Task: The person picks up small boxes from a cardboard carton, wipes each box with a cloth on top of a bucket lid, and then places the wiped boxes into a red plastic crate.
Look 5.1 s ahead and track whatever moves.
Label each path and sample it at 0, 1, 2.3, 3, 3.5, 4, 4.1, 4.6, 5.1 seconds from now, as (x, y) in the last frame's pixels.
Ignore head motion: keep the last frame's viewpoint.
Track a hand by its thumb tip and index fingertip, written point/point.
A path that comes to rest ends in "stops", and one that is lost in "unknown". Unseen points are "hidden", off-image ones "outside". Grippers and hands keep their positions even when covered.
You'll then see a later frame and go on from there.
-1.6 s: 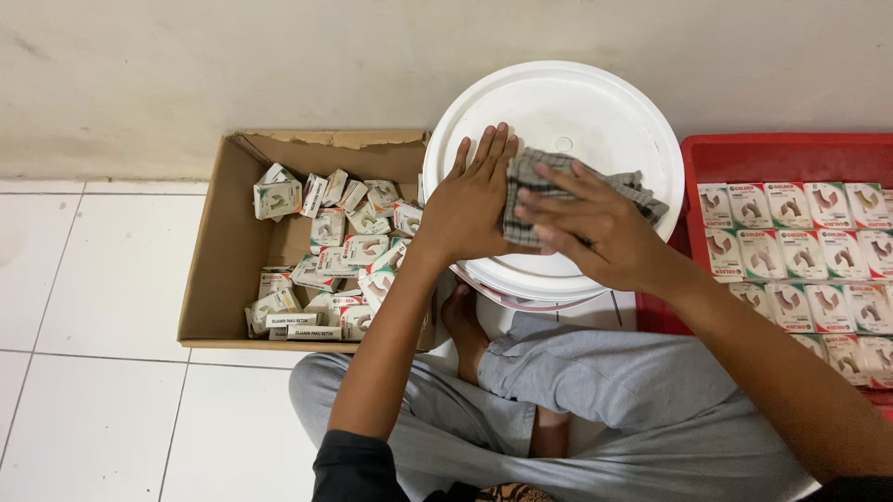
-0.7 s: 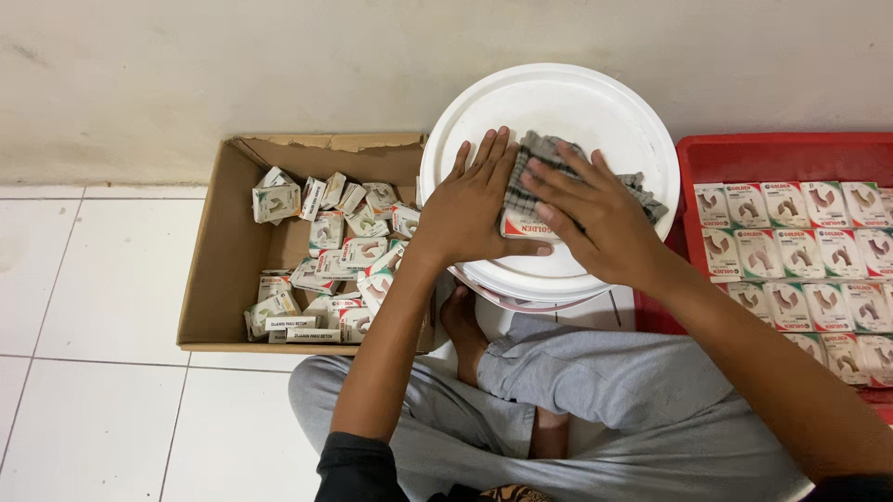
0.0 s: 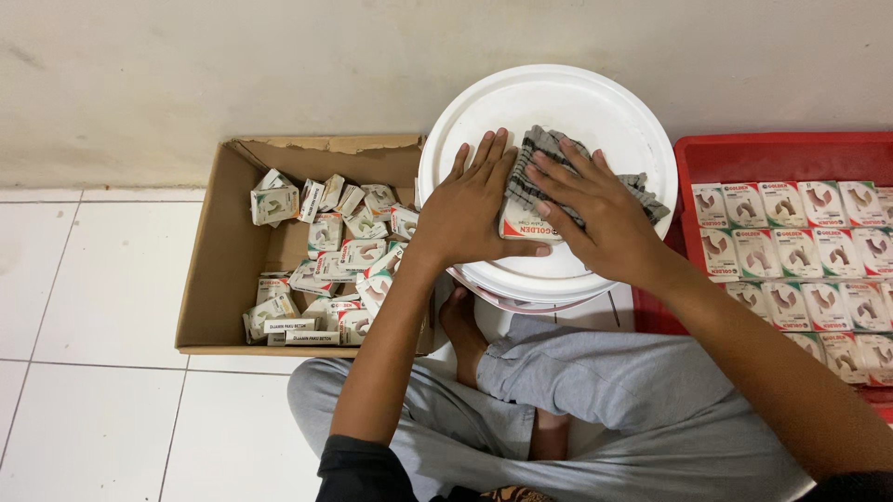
grey checked cloth: (572, 181) (614, 152) (619, 157) (606, 142) (568, 172) (566, 205) (567, 204) (573, 208) (573, 200)
small white Golden box: (529, 209) (531, 201) (538, 225) (539, 216) (534, 212) stops
left hand: (546, 261)/(516, 155) (537, 256)/(515, 157) (528, 225)/(507, 233) (530, 277)/(508, 149) (535, 259)/(521, 163) (529, 261)/(513, 155) (529, 260)/(517, 153) (526, 264)/(516, 154) (532, 257)/(510, 146)
right hand: (541, 210)/(528, 176) (545, 252)/(543, 160) (561, 210)/(567, 244) (565, 189)/(564, 153) (569, 186)/(561, 172) (536, 243)/(517, 232) (538, 245)/(517, 231) (540, 245)/(520, 233) (538, 232)/(518, 215)

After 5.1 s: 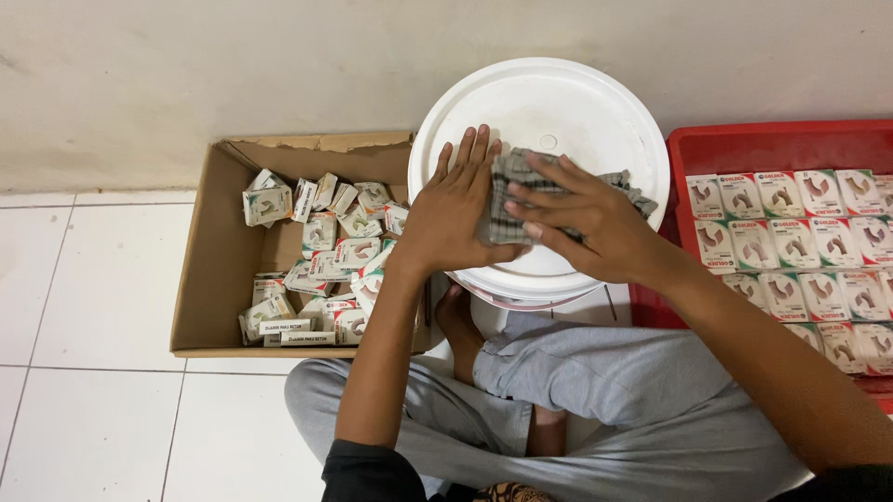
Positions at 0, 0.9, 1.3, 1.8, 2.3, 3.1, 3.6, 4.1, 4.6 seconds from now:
grey checked cloth: (561, 198) (568, 180) (562, 203) (560, 203) (559, 197) (562, 195) (559, 203) (561, 200) (565, 188)
right hand: (527, 230)/(507, 213) (533, 210)/(515, 178) (525, 241)/(511, 227) (524, 246)/(512, 235) (525, 232)/(508, 218) (524, 225)/(507, 204) (528, 243)/(510, 228) (528, 234)/(507, 218) (530, 217)/(509, 193)

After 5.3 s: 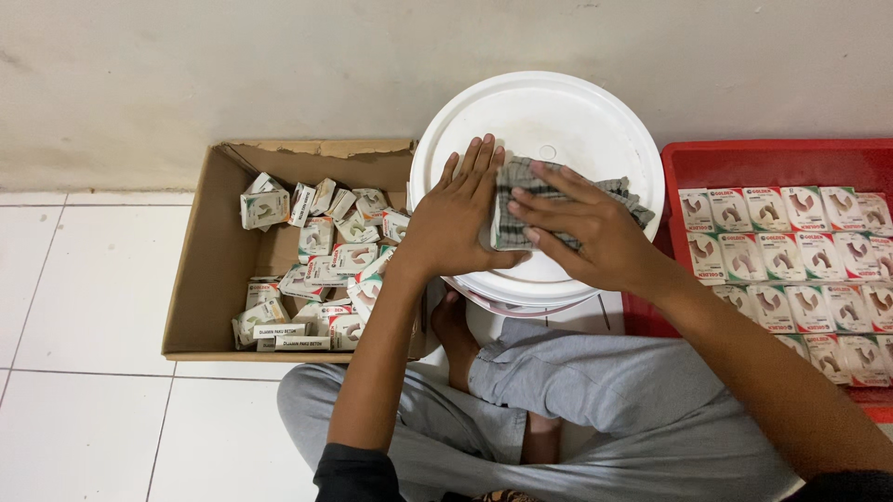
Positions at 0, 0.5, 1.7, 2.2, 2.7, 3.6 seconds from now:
grey checked cloth: (562, 204) (566, 191) (609, 152) stops
small white Golden box: (522, 218) (523, 217) (528, 209) (656, 196) (837, 227) (694, 213)
left hand: (523, 263)/(503, 151) (527, 264)/(503, 151) (525, 263)/(489, 156) (647, 254)/(618, 122) (817, 275)/(802, 171) (706, 250)/(676, 208)
right hand: (529, 233)/(511, 213) (531, 217)/(515, 186) (528, 258)/(549, 161) (653, 259)/(700, 131) (838, 275)/(890, 189) (705, 251)/(714, 195)

